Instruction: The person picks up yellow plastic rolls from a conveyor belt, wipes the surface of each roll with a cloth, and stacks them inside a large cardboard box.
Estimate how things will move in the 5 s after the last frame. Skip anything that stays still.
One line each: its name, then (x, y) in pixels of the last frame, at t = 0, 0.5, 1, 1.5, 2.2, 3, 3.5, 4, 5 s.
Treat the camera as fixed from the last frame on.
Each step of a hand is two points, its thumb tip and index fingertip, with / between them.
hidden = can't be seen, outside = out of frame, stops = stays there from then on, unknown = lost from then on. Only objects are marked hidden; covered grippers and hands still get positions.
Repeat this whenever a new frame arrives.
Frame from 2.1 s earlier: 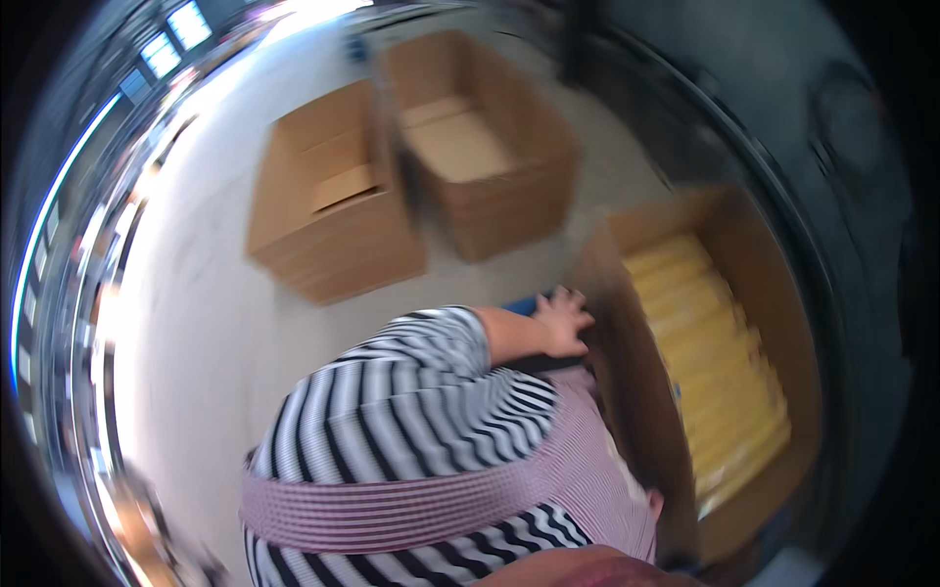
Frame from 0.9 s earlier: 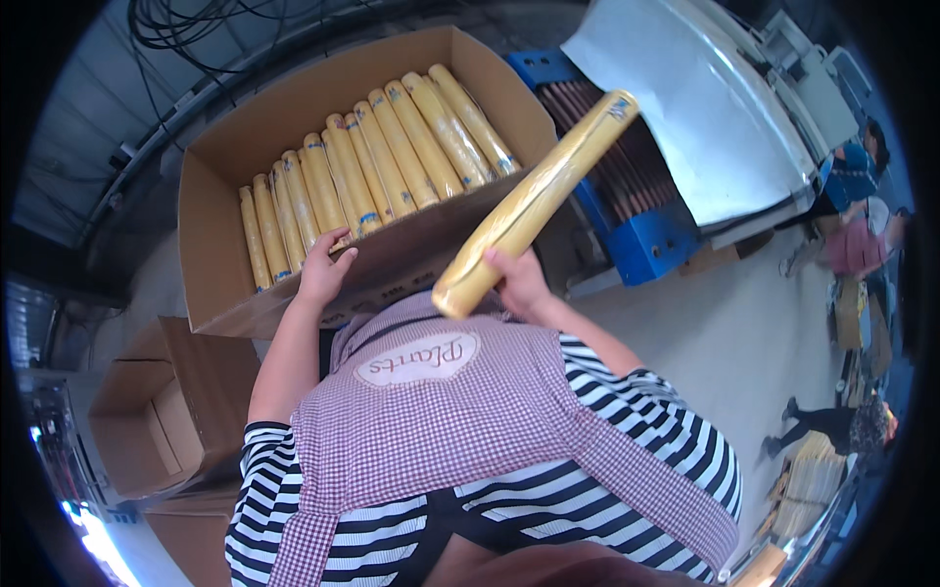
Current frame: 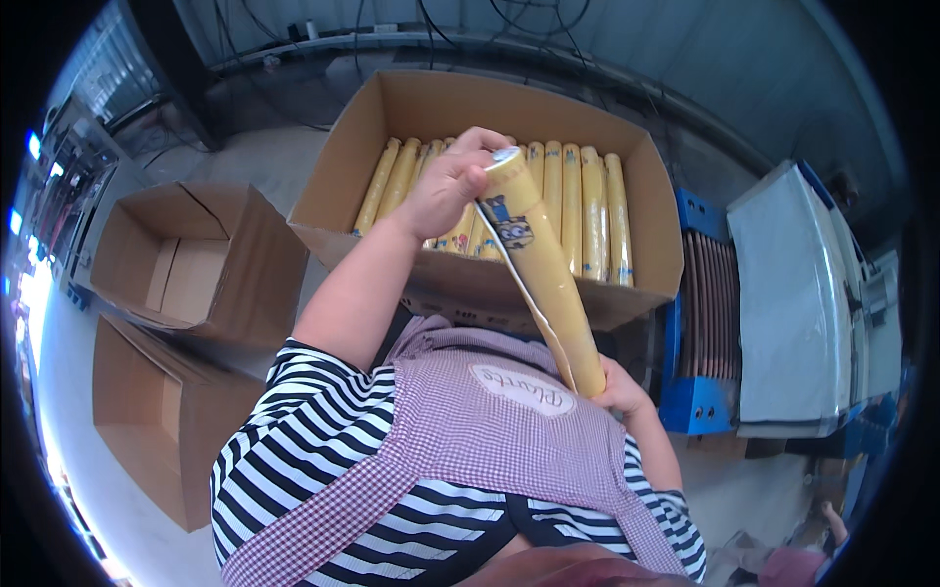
yellow plastic-wrapped roll: (543, 271) (541, 270) (633, 199) (618, 215) stops
yellow plastic-wrapped roll: hidden (731, 332) (731, 332) (731, 332) (632, 294) (535, 283) (575, 260) (656, 208) (640, 216)
left hand: (476, 174)/(503, 179) (440, 151)/(450, 139) (452, 257)/(447, 256) (447, 250)/(441, 246) (496, 216)/(493, 198) (440, 177)/(432, 164) (458, 169)/(443, 152) (449, 243)/(444, 243) (462, 240)/(456, 238)
right hand: (585, 403)/(567, 359) (595, 400)/(571, 353) (647, 219)/(657, 211) (674, 348)/(651, 337) (614, 425)/(616, 388) (626, 416)/(595, 376) (642, 385)/(606, 353) (662, 246)/(681, 240) (660, 311)/(660, 299)

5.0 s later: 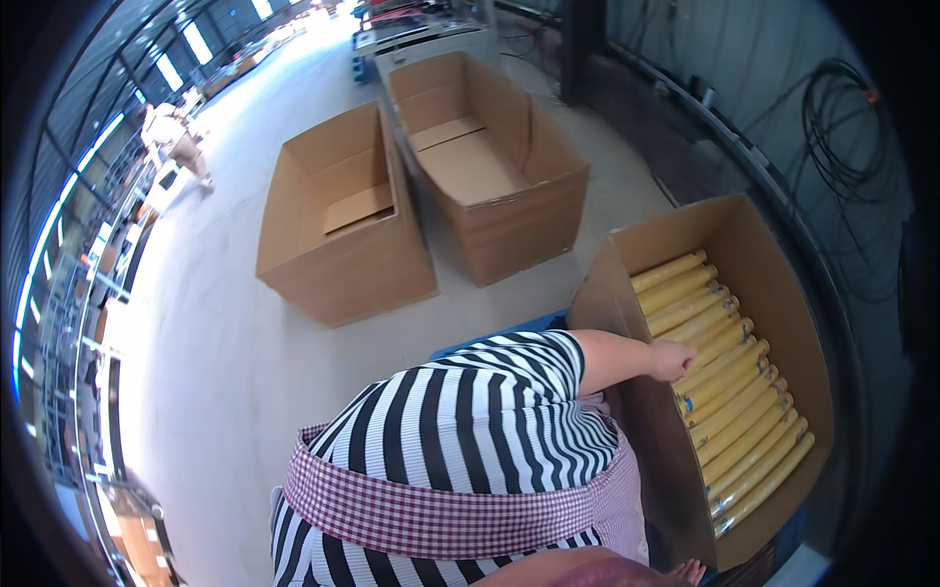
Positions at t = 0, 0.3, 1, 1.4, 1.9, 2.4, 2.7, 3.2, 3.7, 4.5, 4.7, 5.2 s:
yellow plastic-wrapped roll: hidden hidden outside outside (688, 480) (672, 475) (678, 472) (709, 380) (721, 386) stops
left hand: (680, 374)/(679, 368) (670, 382)/(670, 380) (666, 377)/(670, 370) (665, 379)/(671, 372) (750, 369)/(756, 348) (730, 366)/(735, 349) (731, 334)/(729, 327) (648, 359)/(631, 357) (654, 362)/(638, 356) (645, 351)/(635, 345) (646, 344)/(635, 336) (646, 337)/(635, 336)
right hand: (696, 566)/(705, 560) (688, 577)/(690, 564) outside outside/(659, 586) outside/(622, 569) outside/(622, 569) outside/(641, 560) (718, 395)/(701, 389) (686, 374)/(695, 384) (691, 584)/(695, 584) outside outside/(679, 586)

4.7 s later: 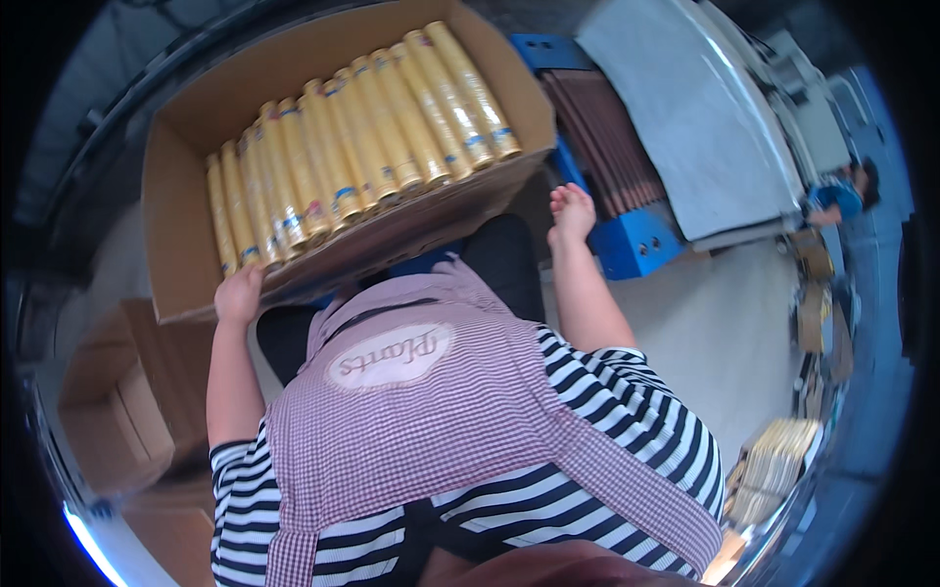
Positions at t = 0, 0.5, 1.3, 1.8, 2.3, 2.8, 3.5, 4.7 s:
yellow plastic-wrapped roll: hidden hidden hidden hidden hidden hidden (641, 166) (415, 193)
left hand: (258, 268)/(255, 275) (253, 266)/(256, 273) (255, 259)/(259, 262) (280, 244)/(281, 247) (298, 244)/(290, 245) (299, 248)/(291, 253) (284, 260)/(278, 254) (249, 172)/(262, 140)
right hand: (568, 188)/(569, 183) (559, 199)/(558, 191) (558, 202)/(560, 195) (550, 162)/(540, 152) (498, 155)/(485, 153) (579, 181)/(567, 181) (615, 192)/(593, 197) (540, 317)/(528, 281)

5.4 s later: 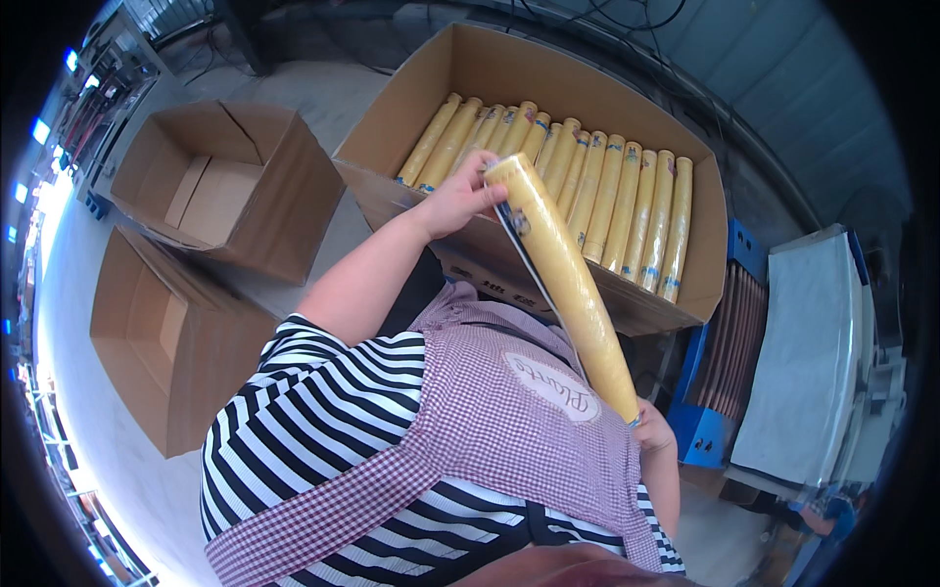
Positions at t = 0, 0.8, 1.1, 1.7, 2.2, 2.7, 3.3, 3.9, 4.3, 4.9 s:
yellow plastic-wrapped roll: (570, 283) (530, 168) (537, 173) (537, 173) (537, 173) (537, 173) (537, 173) hidden hidden hidden
yellow plastic-wrapped roll: hidden hidden hidden (754, 371) (754, 371) (754, 371) (701, 355) (578, 264) (574, 275) (598, 238)
left hand: (506, 189)/(506, 163) (451, 201)/(446, 205) (450, 201)/(445, 206) (444, 199)/(440, 203) (434, 197)/(432, 200) (433, 196)/(432, 198) (438, 197)/(436, 198) (531, 179)/(529, 136) (528, 202)/(538, 167) (505, 165)/(498, 144)
right hand: (620, 437)/(607, 402) (523, 224)/(540, 219) (576, 273)/(583, 254) (628, 352)/(628, 345) (636, 346)/(632, 341) (710, 355)/(685, 355) (659, 380)/(647, 362) (595, 415)/(601, 380) (602, 425)/(600, 387) (640, 372)/(618, 331)

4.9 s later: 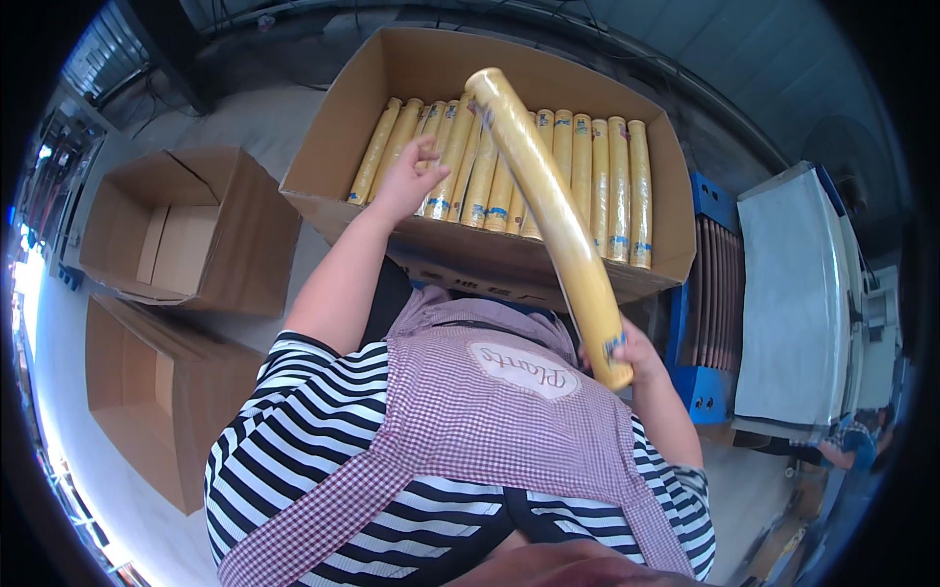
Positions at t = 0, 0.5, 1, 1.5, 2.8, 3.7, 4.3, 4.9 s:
yellow plastic-wrapped roll: (555, 220) (530, 163) stops
yellow plastic-wrapped roll: hidden hidden hidden hidden (768, 346) (696, 335) (552, 260) (538, 259)
left hand: (445, 168)/(435, 147) (435, 220)/(429, 225) (426, 214)/(420, 215) (416, 214)/(413, 212) (414, 209)/(411, 213) (414, 214)/(413, 217) (486, 158)/(479, 119) (449, 148)/(436, 142)
right hand: (617, 352)/(590, 313) (547, 204)/(561, 204) (606, 290)/(624, 267) (598, 292)/(621, 269) (789, 573)/outside (676, 343)/(672, 332) (605, 419)/(599, 376) (622, 409)/(592, 366)

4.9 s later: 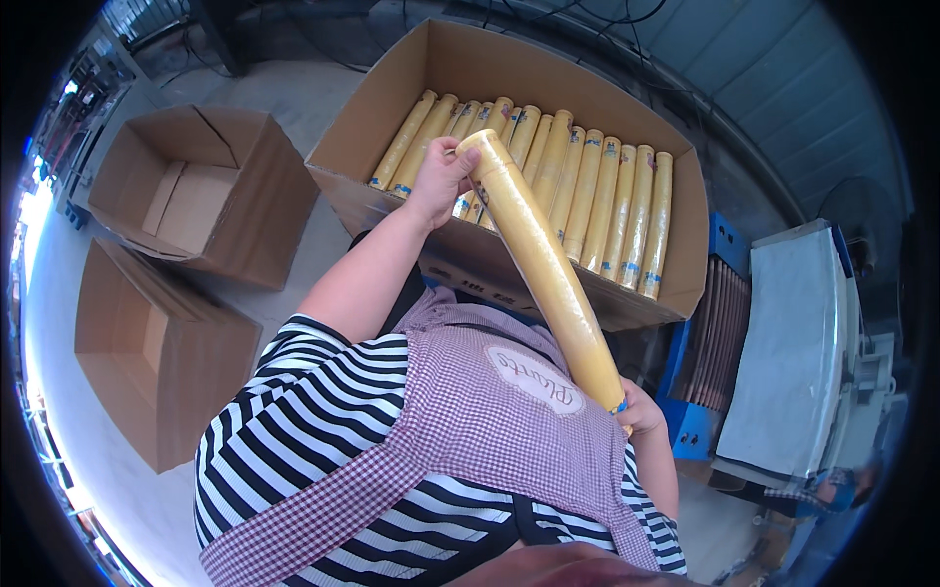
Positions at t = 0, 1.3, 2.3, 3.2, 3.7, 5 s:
yellow plastic-wrapped roll: (548, 269) (432, 147) stops
left hand: (476, 149)/(463, 141) (408, 203)/(402, 211) (397, 197)/(393, 193) (394, 196)/(391, 192) stops
right hand: (613, 425)/(588, 380) (499, 241)/(504, 219) (587, 316)/(611, 291) (585, 316)/(610, 291) (586, 317)/(611, 291) (695, 377)/(674, 360)

